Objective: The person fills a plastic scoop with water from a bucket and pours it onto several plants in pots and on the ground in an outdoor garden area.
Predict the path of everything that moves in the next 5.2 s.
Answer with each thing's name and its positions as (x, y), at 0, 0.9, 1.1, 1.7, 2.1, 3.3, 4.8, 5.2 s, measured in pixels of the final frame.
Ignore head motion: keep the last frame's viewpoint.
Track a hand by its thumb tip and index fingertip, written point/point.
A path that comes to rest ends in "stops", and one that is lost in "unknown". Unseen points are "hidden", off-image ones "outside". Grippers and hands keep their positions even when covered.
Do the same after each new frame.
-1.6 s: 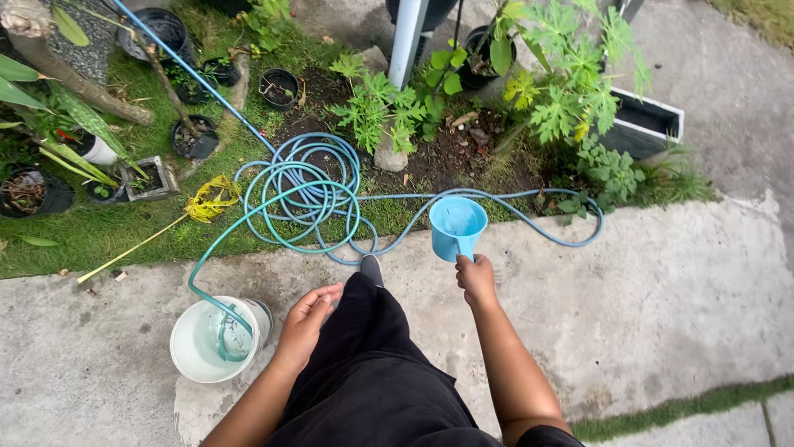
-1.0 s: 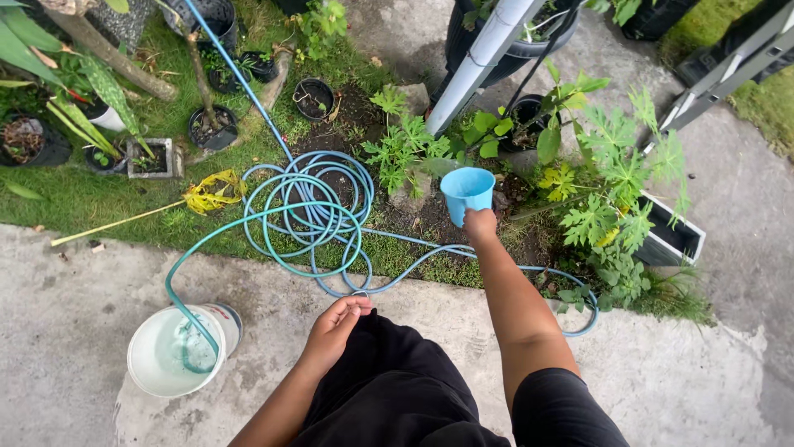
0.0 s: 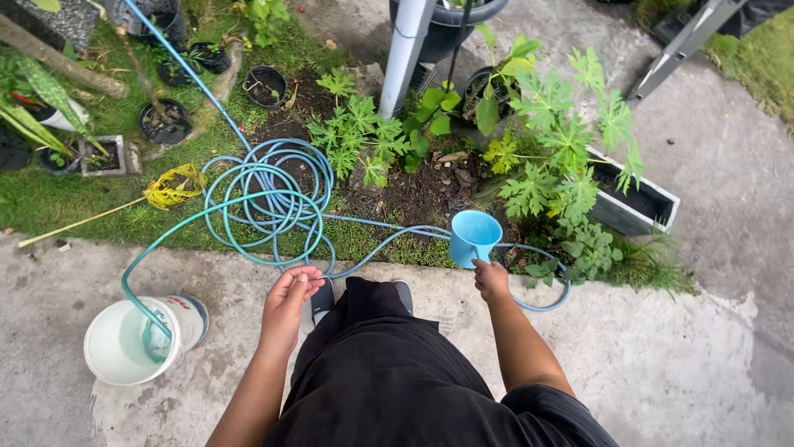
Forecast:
light blue plastic scoop: (474, 238) (473, 168) (477, 183) (453, 251) (422, 244) (390, 245) (424, 204) (442, 176)
left hand: (303, 277)/(314, 271) (335, 274)/(345, 268) (377, 279)/(385, 273) (445, 263)/(460, 283) (439, 270)/(437, 277) (395, 257)/(393, 271) (430, 217)/(433, 222) (460, 201)/(464, 209)
right hand: (472, 258)/(483, 261) (473, 196)/(476, 202) (476, 217)/(481, 222) (442, 292)/(444, 299) (425, 296)/(423, 296) (397, 259)/(394, 274) (454, 221)/(447, 227) (484, 204)/(468, 204)

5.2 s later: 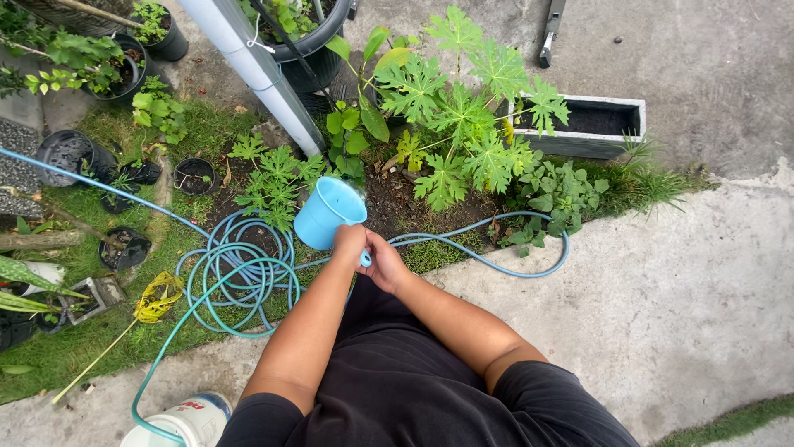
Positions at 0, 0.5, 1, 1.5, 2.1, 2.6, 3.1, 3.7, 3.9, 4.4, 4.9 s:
light blue plastic scoop: (331, 214) (344, 196) (302, 248) (308, 246) (315, 200) (309, 254) (312, 260) (400, 247) (431, 251) (446, 260) (450, 221)
left hand: (362, 229)/(369, 235) (358, 210)/(354, 215) (307, 258)/(310, 261) (324, 257)/(322, 262) (340, 209)/(338, 214) (322, 264)/(324, 268) (326, 279)/(338, 276) (298, 304)/(309, 300) (303, 311)/(316, 311) stops
right hand: (369, 231)/(354, 237) (380, 226)/(365, 216) (347, 267)/(330, 266) (347, 270)/(333, 269) (396, 254)/(396, 263) (377, 263)/(377, 273) (328, 299)/(323, 302) (405, 279)/(401, 282) (431, 281)/(427, 285) (454, 267)/(449, 271) (461, 243)/(457, 246)

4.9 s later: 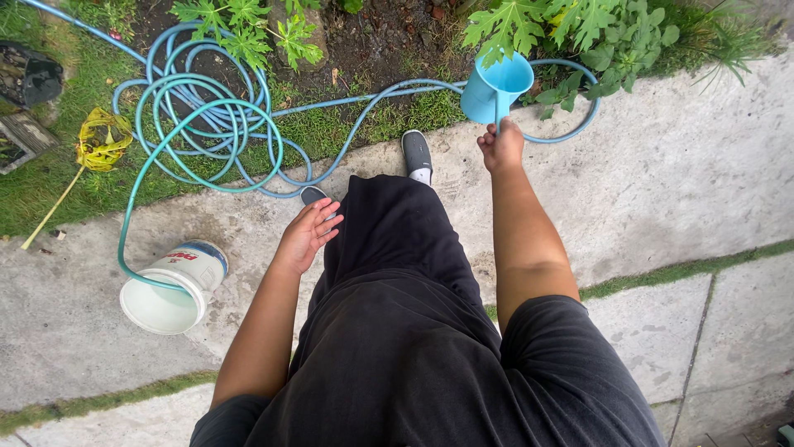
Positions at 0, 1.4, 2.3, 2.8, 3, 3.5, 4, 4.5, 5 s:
light blue plastic scoop: (498, 86) (340, 138) (361, 117) (361, 118) (363, 120) (361, 118) (345, 106) (380, 88) outside
left hand: (316, 204)/(330, 201) (345, 156)/(353, 158) (362, 136)/(368, 138) (362, 137)/(369, 138) (362, 140)/(369, 141) (361, 140)/(370, 142) (352, 133)/(363, 131) (367, 164)/(370, 154) (325, 261)/(332, 248)
right hand: (506, 118)/(499, 121) (413, 187)/(427, 171) (419, 179)/(430, 173) (416, 178)/(426, 175) (426, 182)/(432, 182) (407, 189)/(418, 189) (383, 156)/(373, 159) (399, 108)/(398, 117) outside

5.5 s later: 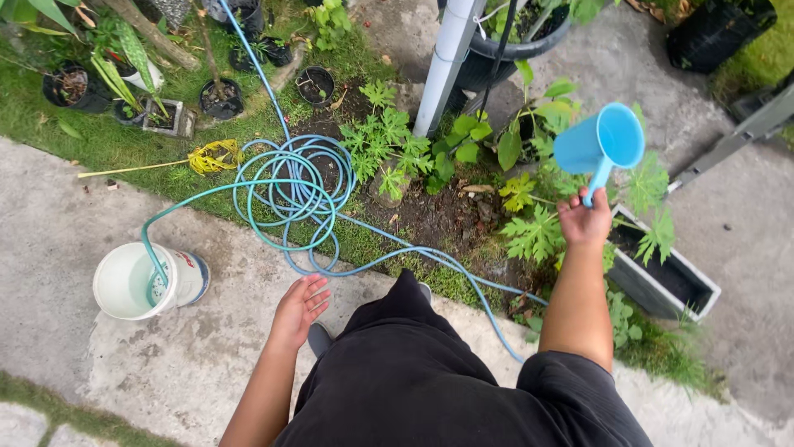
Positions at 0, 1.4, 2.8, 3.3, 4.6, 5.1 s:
light blue plastic scoop: (602, 143) (425, 369) outside (112, 324) (120, 271) (66, 295)
left hand: (305, 280)/(316, 278) outside outside outside outside outside
right hand: (603, 189)/(593, 184) (444, 414)/(440, 415) outside (121, 376)/(126, 354) (123, 293)/(129, 292) (66, 332)/(73, 332)

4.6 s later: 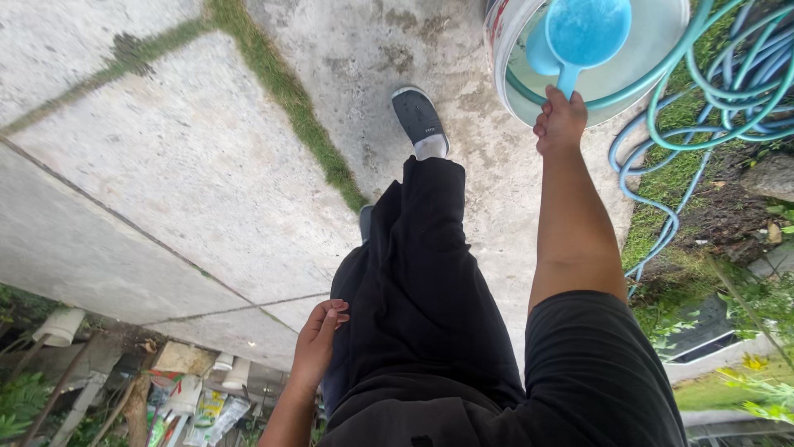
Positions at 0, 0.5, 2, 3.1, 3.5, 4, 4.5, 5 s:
light blue plastic scoop: (586, 32) (661, 257) outside outside outside outside outside outside
left hand: (332, 310)/(344, 303) (278, 347)/(284, 323) outside outside outside outside outside outside
right hand: (550, 86)/(557, 93) (591, 287)/(590, 284) outside outside outside outside outside outside

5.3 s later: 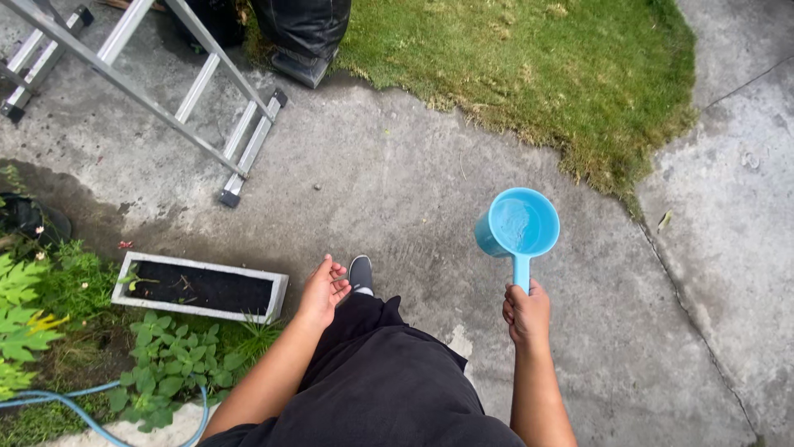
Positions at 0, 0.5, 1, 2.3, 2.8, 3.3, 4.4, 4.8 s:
light blue plastic scoop: (519, 226) (515, 88) outside outside outside outside outside outside
left hand: (331, 257)/(338, 267) (359, 142)/(366, 150) (394, 46)/(401, 52) outside outside outside outside outside
right hand: (510, 286)/(513, 284) (514, 144)/(517, 145) (514, 25)/(517, 24) outside outside outside outside outside

